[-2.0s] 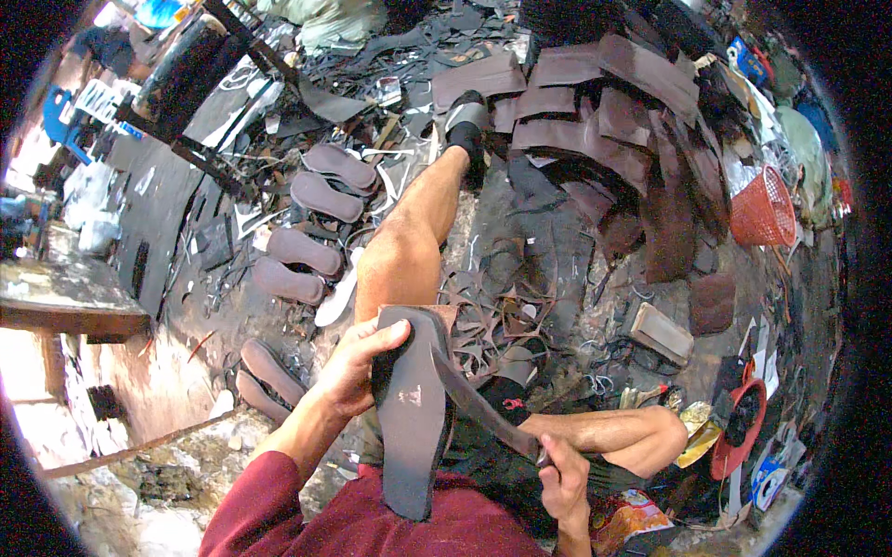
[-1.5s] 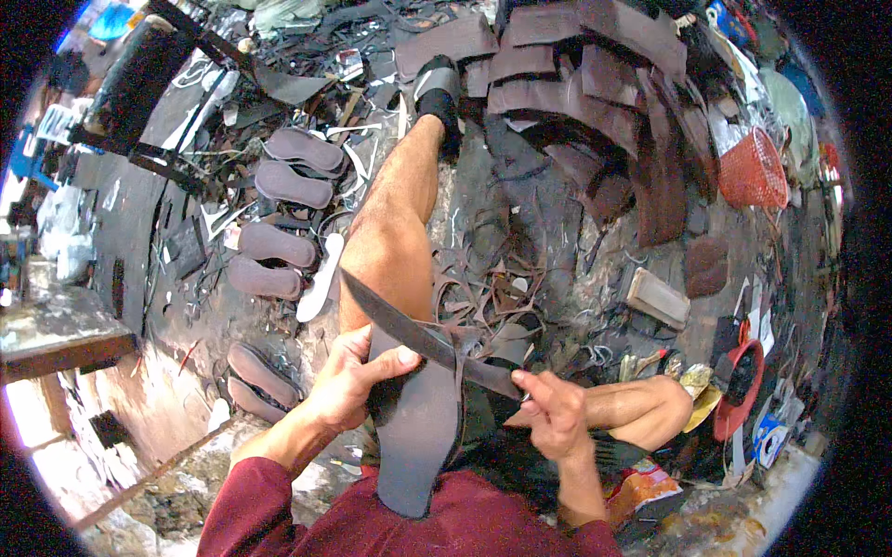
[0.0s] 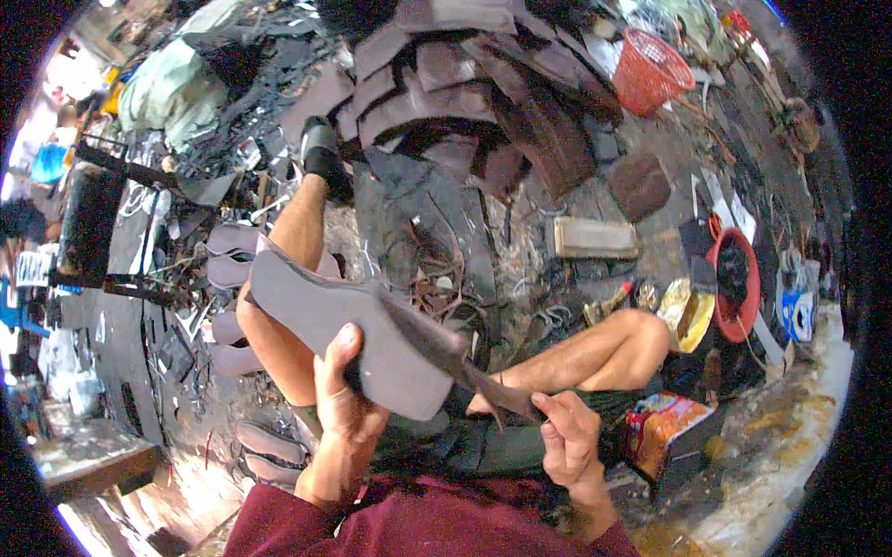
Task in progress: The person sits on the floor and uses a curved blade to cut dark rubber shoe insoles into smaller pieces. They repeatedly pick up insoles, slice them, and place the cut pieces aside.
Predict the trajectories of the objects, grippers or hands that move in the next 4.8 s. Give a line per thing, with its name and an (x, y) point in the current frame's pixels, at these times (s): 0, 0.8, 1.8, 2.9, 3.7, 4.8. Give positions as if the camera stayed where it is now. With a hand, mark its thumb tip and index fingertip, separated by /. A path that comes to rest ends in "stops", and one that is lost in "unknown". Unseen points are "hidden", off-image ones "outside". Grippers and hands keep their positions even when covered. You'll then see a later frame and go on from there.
long curved knife: (453, 365) (429, 398) (388, 370) (434, 293) (355, 312) (385, 214)
dark rubber insole with pale mark: (348, 331) (337, 361) (340, 417) (278, 325) (339, 310) (325, 336)
left hand: (350, 329)/(356, 300) (359, 391)/(353, 355) (313, 353)/(332, 337) (325, 377)/(323, 315) (360, 342)/(378, 337) (313, 422)/(349, 341)
right hand: (542, 422)/(537, 395) (526, 415)/(508, 394) (454, 406)/(441, 383) (469, 341)/(439, 289) (458, 365)/(441, 333) (405, 223)/(397, 192)

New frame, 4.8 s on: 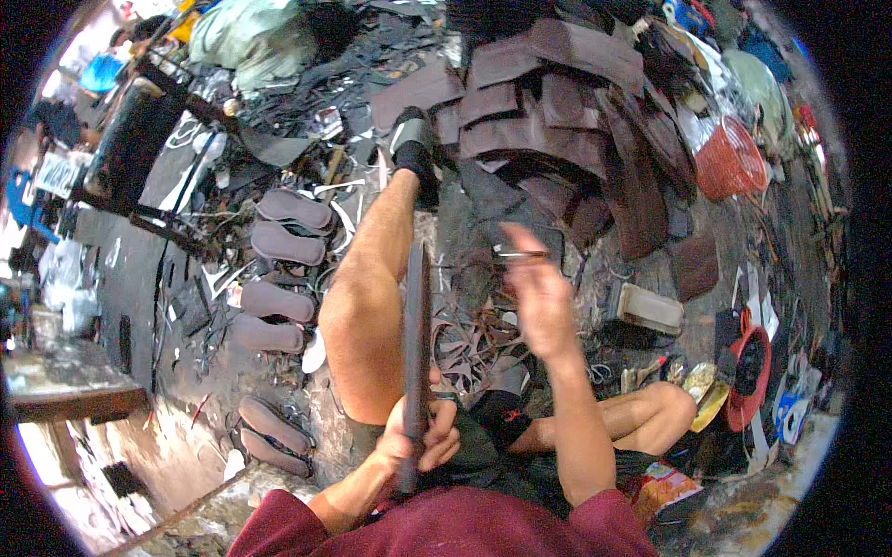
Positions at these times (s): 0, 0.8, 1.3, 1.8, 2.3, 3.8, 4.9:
long curved knife: (499, 248) (666, 222) (654, 218) (643, 155) (724, 280) hidden (552, 278)
dark rubber insole with pale mark: (415, 362) (271, 351) hidden hidden hidden hidden hidden
dark rubber insole with brown backing: hidden hidden hidden hidden (439, 273) (437, 344) (254, 297)
dark rubber insole with brown backing: hidden hidden hidden hidden (507, 250) (522, 319) (555, 293)
left hand: (388, 451)/(436, 371) (338, 407)/(261, 397) (289, 455)/(275, 459) (281, 347)/(261, 330) (445, 301)/(439, 279) (460, 378)/(436, 341) (288, 290)/(303, 281)
right hand: (518, 264)/(515, 229) (618, 270)/(620, 248) (630, 275)/(635, 264) (589, 160)/(601, 167) (663, 359)/(652, 347) (504, 358)/(505, 333) (559, 378)/(547, 350)

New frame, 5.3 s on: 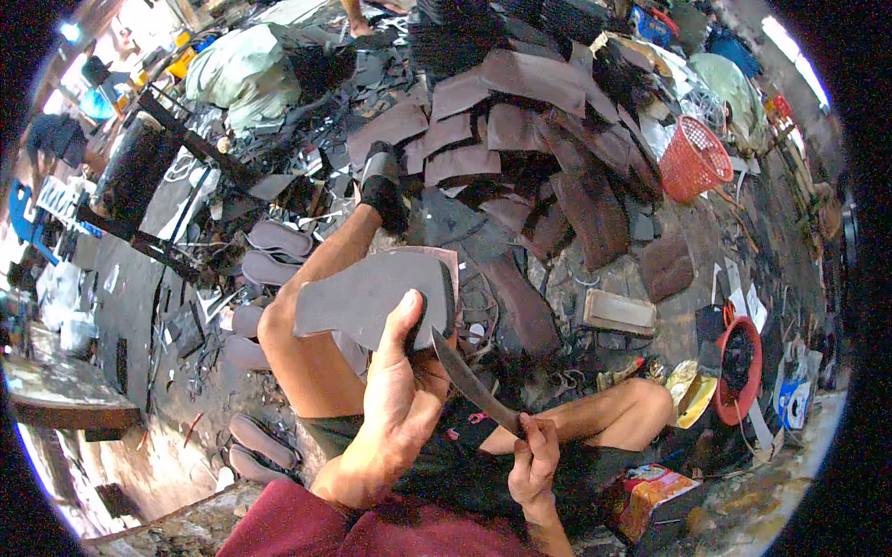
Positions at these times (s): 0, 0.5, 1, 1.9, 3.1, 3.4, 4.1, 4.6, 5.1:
long curved knife: (477, 390) (468, 357) (415, 378) (422, 429) (420, 262) (506, 263) (399, 345) (581, 224) hidden
dark rubber insole with brown backing: (376, 299) (387, 319) (386, 378) (365, 435) (334, 300) (445, 298) (389, 329) (235, 327) (258, 324)
left hand: (396, 296)/(420, 292) (414, 330)/(434, 319) (433, 437)/(425, 401) (344, 373)/(364, 372) (355, 377)/(378, 349) (466, 336)/(464, 315) (418, 389)/(416, 368) (274, 331)/(236, 333) (305, 301)/(281, 303)
right hand: (517, 441)/(522, 416) (511, 429)/(513, 401) (507, 432)/(496, 407) (467, 463)/(462, 438) (492, 387)/(478, 356) (526, 394)/(517, 366) (489, 409)/(477, 381) (581, 289)/(587, 277) (552, 330)/(569, 320)

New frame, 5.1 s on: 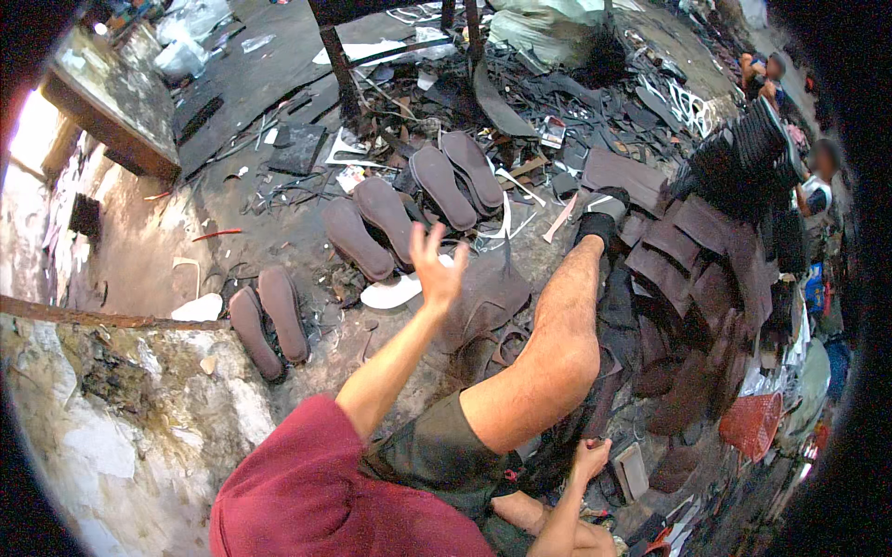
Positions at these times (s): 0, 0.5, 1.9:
dark rubber insole with brown backing: (602, 397) (613, 402) (480, 468)
left hand: (465, 248)/(440, 226) (568, 486)/(592, 466) (551, 410)/(548, 407)
right hand: (584, 439)/(600, 443) (597, 430)/(611, 431) (507, 481)/(536, 462)

